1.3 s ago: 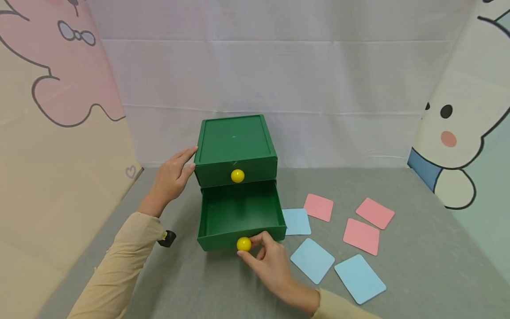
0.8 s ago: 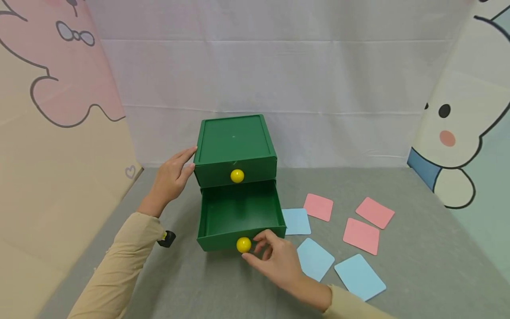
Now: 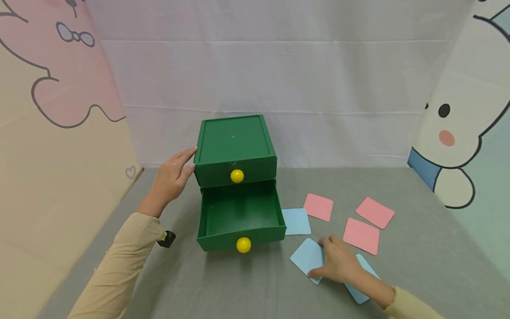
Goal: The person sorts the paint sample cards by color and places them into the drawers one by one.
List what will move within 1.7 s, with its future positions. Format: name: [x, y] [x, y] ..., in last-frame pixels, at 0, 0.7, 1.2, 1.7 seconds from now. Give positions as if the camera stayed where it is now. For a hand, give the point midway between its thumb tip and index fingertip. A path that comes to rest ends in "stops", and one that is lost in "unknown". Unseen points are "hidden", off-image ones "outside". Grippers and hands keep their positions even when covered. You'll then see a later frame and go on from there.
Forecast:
light blue paint card: [311, 261] [312, 259] [316, 238] [306, 195]
right hand: [313, 261] [319, 247] [326, 224] [316, 182]

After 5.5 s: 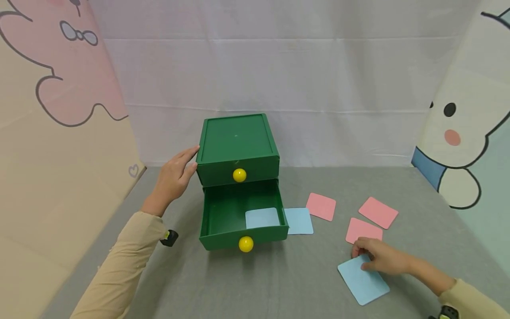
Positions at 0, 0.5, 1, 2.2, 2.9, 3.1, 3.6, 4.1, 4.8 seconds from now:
light blue paint card: [363, 279] [359, 266] [332, 222] [248, 210] [244, 218] [244, 218] [244, 222] stops
right hand: [356, 264] [357, 245] [334, 207] [256, 194] [250, 206] [250, 206] [255, 201] [292, 198] [301, 216]

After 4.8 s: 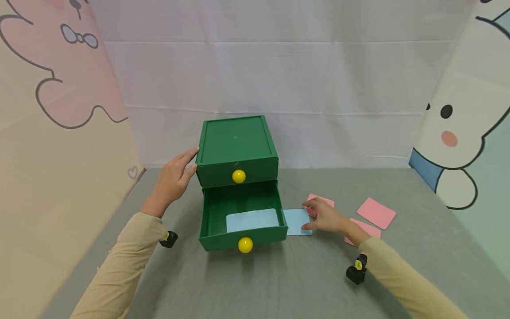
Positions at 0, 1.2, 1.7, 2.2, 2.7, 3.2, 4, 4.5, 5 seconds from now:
light blue paint card: [297, 222] [299, 220] [313, 192] [288, 187] [245, 208] [228, 217] [225, 225] stops
right hand: [300, 217] [306, 210] [322, 181] [297, 174] [252, 192] [235, 205] [233, 211] [243, 203] [256, 249]

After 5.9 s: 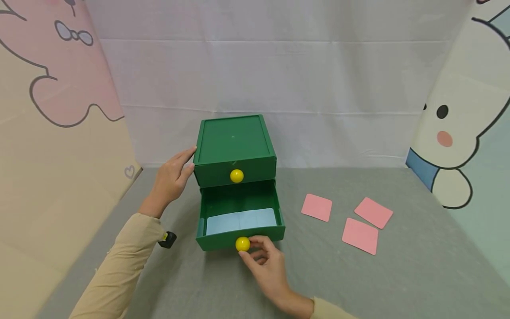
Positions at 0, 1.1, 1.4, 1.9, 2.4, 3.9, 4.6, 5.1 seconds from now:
green drawer with yellow knob: [241, 221] [240, 200] [239, 195] stops
green drawer with yellow knob: hidden [239, 213] [239, 213] [239, 213] [241, 210] [242, 220] [244, 234] [244, 238]
right hand: [241, 247] [239, 207] [239, 200] [239, 197] [245, 210] [243, 235] [246, 259] [247, 267]

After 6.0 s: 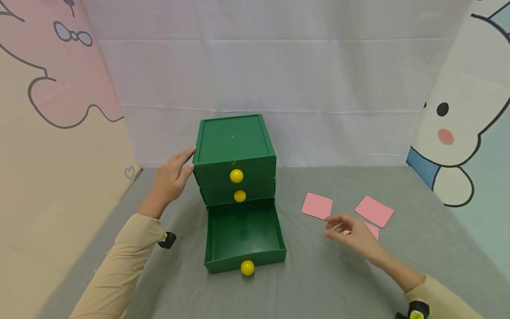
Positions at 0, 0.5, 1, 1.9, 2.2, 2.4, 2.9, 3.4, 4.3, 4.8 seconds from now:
pink paint card: [367, 233] [360, 235] [361, 235] [335, 224] [305, 218] [284, 220] [260, 233] [261, 237] [260, 244] [260, 244]
right hand: [324, 228] [359, 232] [363, 233] [341, 212] [313, 206] [292, 208] [266, 219] [265, 224] [269, 223] [310, 204]

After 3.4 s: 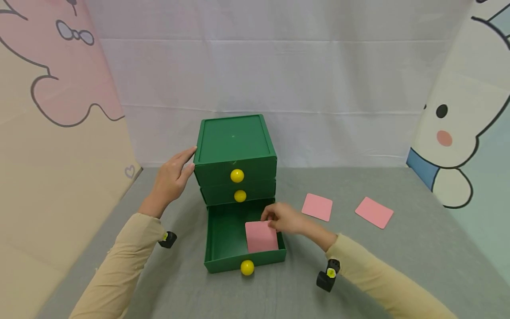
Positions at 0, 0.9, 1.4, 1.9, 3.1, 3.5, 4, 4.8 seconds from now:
pink paint card: [375, 213] [375, 213] [375, 213] [373, 212] [372, 214] [360, 209] [322, 206] [256, 228]
right hand: [265, 224] [269, 223] [310, 204] [366, 204] [383, 209] [369, 200] [329, 195] [261, 214]

